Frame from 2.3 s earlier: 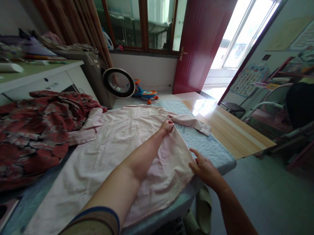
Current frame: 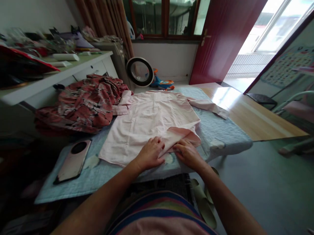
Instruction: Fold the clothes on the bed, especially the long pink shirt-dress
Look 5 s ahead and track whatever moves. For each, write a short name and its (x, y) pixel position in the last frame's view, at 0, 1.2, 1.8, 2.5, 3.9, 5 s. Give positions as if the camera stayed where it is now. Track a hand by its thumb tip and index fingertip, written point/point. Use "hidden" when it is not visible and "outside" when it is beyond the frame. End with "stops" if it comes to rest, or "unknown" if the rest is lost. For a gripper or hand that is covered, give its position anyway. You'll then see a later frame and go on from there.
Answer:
left hand: (165, 159)/(165, 151) (161, 165)/(161, 160) (157, 159)/(159, 158) (163, 158)/(165, 157) (178, 163)/(177, 156) (175, 164)/(180, 162)
right hand: (177, 152)/(173, 151) (171, 160)/(167, 158) (163, 163)/(161, 166) (201, 138)/(200, 137) (181, 154)/(180, 156) (181, 157)/(185, 152)

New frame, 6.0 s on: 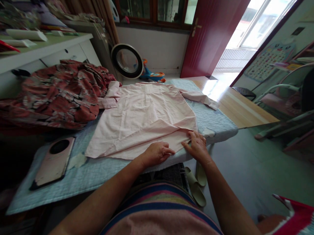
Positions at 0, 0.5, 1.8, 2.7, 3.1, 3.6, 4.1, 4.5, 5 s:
left hand: (170, 155)/(175, 155) (170, 157)/(180, 149) (161, 153)/(160, 152) (158, 154)/(160, 155) (160, 159)/(158, 154) (159, 154)/(158, 155) (160, 155)/(161, 157) (160, 156)/(163, 157) (158, 159)/(168, 157)
right hand: (183, 142)/(186, 135) (184, 142)/(184, 137) (170, 150)/(172, 149) (163, 154)/(162, 154) (163, 153)/(162, 155) (163, 153)/(163, 154) (171, 152)/(168, 154) (180, 151)/(177, 153) (178, 145)/(177, 140)

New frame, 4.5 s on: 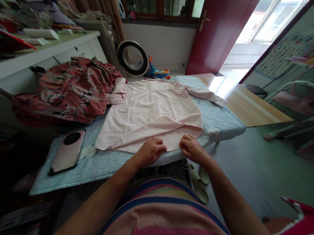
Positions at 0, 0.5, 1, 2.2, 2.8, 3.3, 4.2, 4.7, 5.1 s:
left hand: (165, 151)/(168, 152) (163, 153)/(172, 152) (152, 129)/(155, 123) (161, 156)/(163, 156) (161, 151)/(163, 152) (153, 157)/(158, 154) (135, 133)/(135, 125) (126, 139)/(123, 130) (105, 132)/(104, 125)
right hand: (184, 147)/(181, 148) (183, 141)/(181, 136) (175, 120)/(172, 121) (189, 144)/(188, 145) (179, 147)/(178, 148) (170, 149)/(171, 151) (162, 122)/(161, 115) (162, 123)/(161, 116) (158, 118)/(158, 112)

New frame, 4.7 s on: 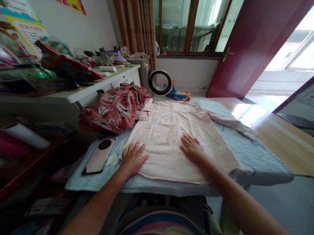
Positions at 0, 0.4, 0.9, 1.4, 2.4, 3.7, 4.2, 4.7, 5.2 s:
long pale pink shirt-dress: (174, 133) (174, 133) (173, 133) (172, 131) (171, 135) (169, 135) stops
left hand: (146, 155)/(144, 146) (129, 145)/(130, 138) (129, 145)/(133, 140) (134, 164)/(137, 163) (133, 169)/(129, 164) (128, 163)/(131, 155) (138, 169)/(137, 166) (140, 175)/(141, 173) (146, 177)/(148, 180)
right hand: (181, 146)/(181, 138) (178, 140)/(177, 134) (175, 140)/(175, 134) (175, 140)/(175, 135) (141, 175)/(132, 176) (142, 176)/(134, 175) (143, 178)/(137, 179) (152, 182)/(147, 186) (157, 182)/(154, 188)

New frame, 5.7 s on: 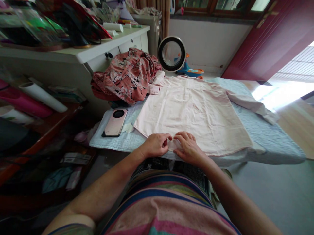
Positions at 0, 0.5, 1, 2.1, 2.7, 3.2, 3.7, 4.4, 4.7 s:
left hand: (167, 146)/(171, 142) (169, 149)/(168, 147) (170, 149)/(169, 148) (186, 154)/(186, 153) (187, 153)/(190, 152) (202, 151)/(201, 151) (200, 158)/(206, 145) unknown
right hand: (175, 150)/(173, 140) (178, 148)/(176, 132) (190, 150)/(188, 134) (196, 152)/(198, 134) (213, 154)/(215, 134) (210, 149)/(210, 134) (203, 154)/(210, 135) (228, 149)/(241, 134) (235, 147)/(249, 136)

